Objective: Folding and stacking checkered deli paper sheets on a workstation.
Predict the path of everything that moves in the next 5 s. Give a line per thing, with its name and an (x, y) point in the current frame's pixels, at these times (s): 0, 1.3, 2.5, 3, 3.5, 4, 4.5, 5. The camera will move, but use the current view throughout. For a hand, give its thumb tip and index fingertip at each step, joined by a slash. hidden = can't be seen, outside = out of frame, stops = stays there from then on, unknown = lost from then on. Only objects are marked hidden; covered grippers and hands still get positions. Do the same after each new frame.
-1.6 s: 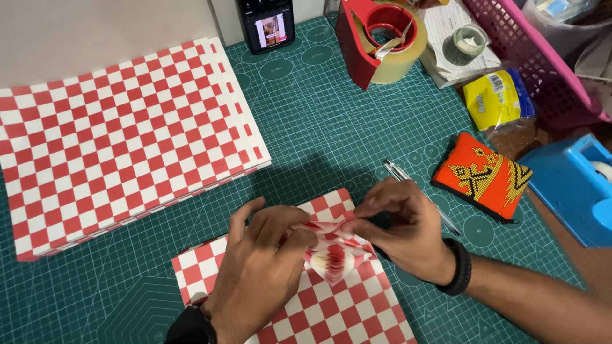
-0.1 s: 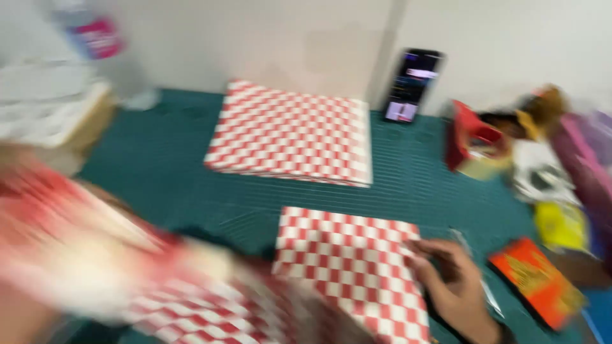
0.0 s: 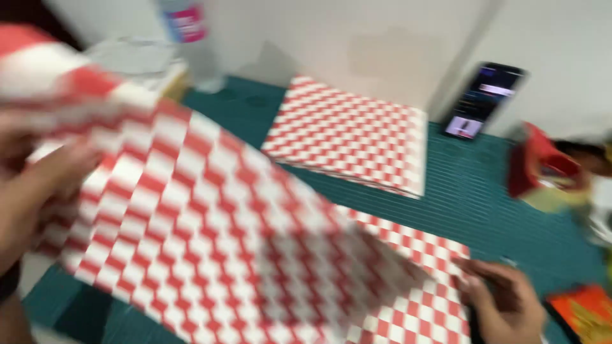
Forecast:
bunch of red-and-white checkered paper sheets: (213, 252) (188, 224) stops
bunch of red-and-white checkered paper sheets: (416, 301) (416, 301) (447, 252) (446, 254) (450, 258) (451, 256) stops
right hand: (469, 279)/(474, 268) (453, 271)/(460, 260) (456, 271)/(478, 266) (458, 269)/(478, 264) (457, 270)/(483, 265) (460, 269)/(485, 266) (461, 269)/(490, 267) (457, 270)/(483, 267)

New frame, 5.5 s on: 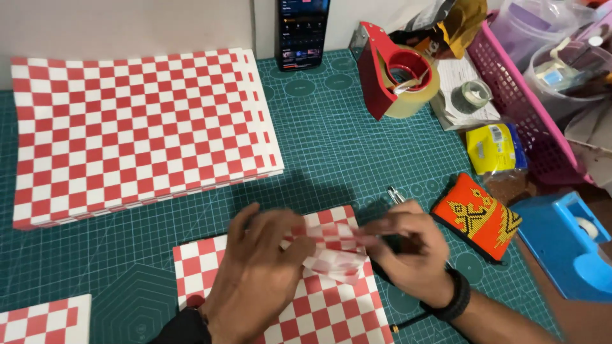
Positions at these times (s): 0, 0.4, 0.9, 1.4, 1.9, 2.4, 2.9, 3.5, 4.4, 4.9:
bunch of red-and-white checkered paper sheets: (318, 301) (314, 302) (313, 303) (323, 305) (333, 304) (321, 305) (313, 305) stops
left hand: (298, 245)/(302, 252) (298, 247)/(301, 251) (293, 250)/(300, 251) (298, 244)/(303, 252) (279, 251)/(302, 253) (287, 244)/(308, 252) (283, 246)/(305, 249) (288, 253)/(301, 249) (289, 249)/(302, 250) (295, 252)/(300, 250)
right hand: (363, 233)/(380, 223) (359, 231)/(368, 225) (362, 232)/(377, 226) (363, 229)/(377, 222) (357, 233)/(360, 231) (349, 229)/(355, 221) (348, 229)/(359, 219) (355, 237)/(364, 229) (351, 230)/(364, 222) (353, 232)/(367, 227)

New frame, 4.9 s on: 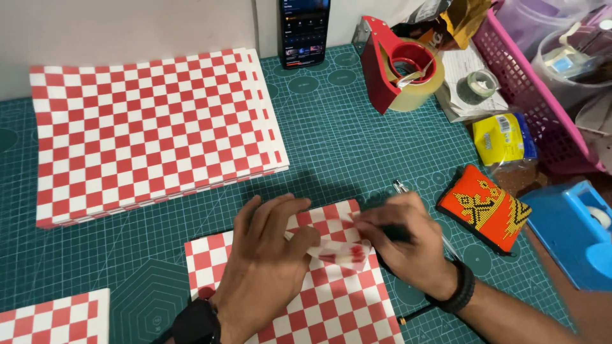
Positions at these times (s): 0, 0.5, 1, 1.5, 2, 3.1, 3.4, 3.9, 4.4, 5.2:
right hand: (362, 226)/(375, 221) (367, 226)/(377, 222) (377, 229)/(380, 219) (369, 231)/(393, 221) (359, 224)/(370, 216) (362, 220)/(380, 209) (364, 232)/(380, 222) (360, 235)/(379, 224) (360, 228)/(377, 221) (368, 224)/(388, 218)

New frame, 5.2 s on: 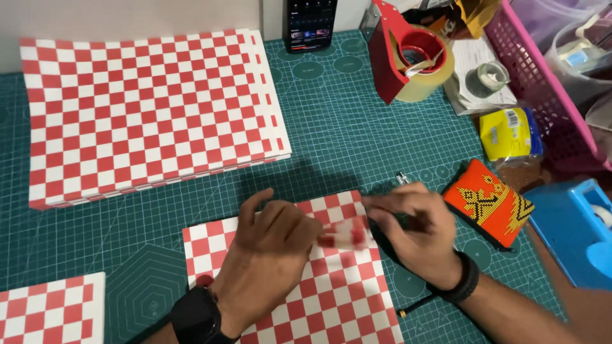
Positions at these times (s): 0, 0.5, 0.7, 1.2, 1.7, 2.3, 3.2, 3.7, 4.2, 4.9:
right hand: (370, 215)/(391, 210) (368, 212)/(388, 209) (356, 218)/(377, 205) (358, 219)/(377, 210) (361, 226)/(386, 220) (358, 219)/(376, 209) (359, 218)/(370, 208) (354, 224)/(371, 215) (354, 223)/(368, 211) (365, 224)/(386, 217)

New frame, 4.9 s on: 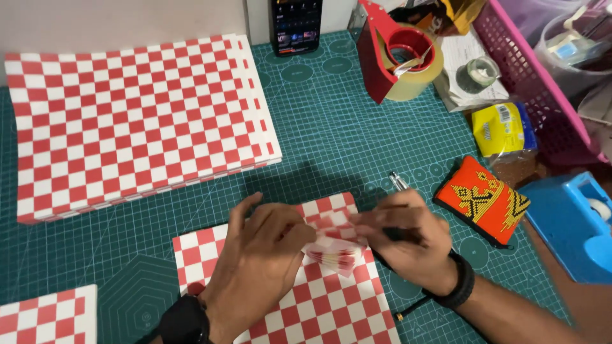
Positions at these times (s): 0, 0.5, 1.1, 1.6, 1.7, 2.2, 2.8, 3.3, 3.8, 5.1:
right hand: (358, 226)/(379, 218) (361, 226)/(377, 218) (365, 221)/(377, 213) (362, 220)/(372, 208) (351, 221)/(364, 201) (351, 219)/(366, 199) (351, 221)/(365, 208) (350, 220)/(366, 211) (352, 219)/(366, 213) (361, 214)/(376, 214)

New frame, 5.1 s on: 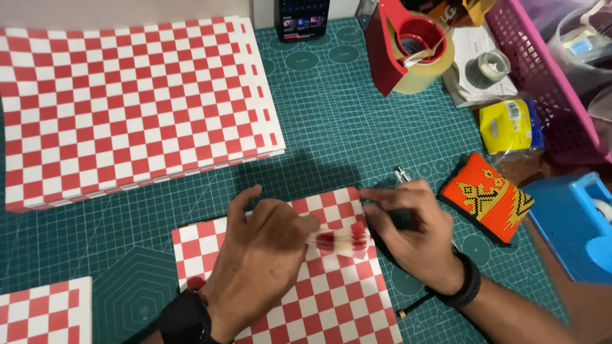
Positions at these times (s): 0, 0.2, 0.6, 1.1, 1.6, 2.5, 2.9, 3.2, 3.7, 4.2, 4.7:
bunch of red-and-white checkered paper sheets: (313, 290) (311, 290) (312, 291) (314, 290) (314, 292) outside (251, 303) outside outside outside outside
left hand: (289, 228)/(307, 233) (298, 227)/(306, 235) (300, 230)/(310, 231) (298, 231)/(310, 232) (302, 228)/(308, 230) outside unknown
right hand: (366, 209)/(382, 209) (357, 209)/(374, 205) (366, 220)/(379, 215) (364, 222)/(381, 222) (371, 234)/(384, 232) (450, 290)/(359, 281) (412, 263)/(355, 233) (379, 291)/(347, 212) outside outside outside

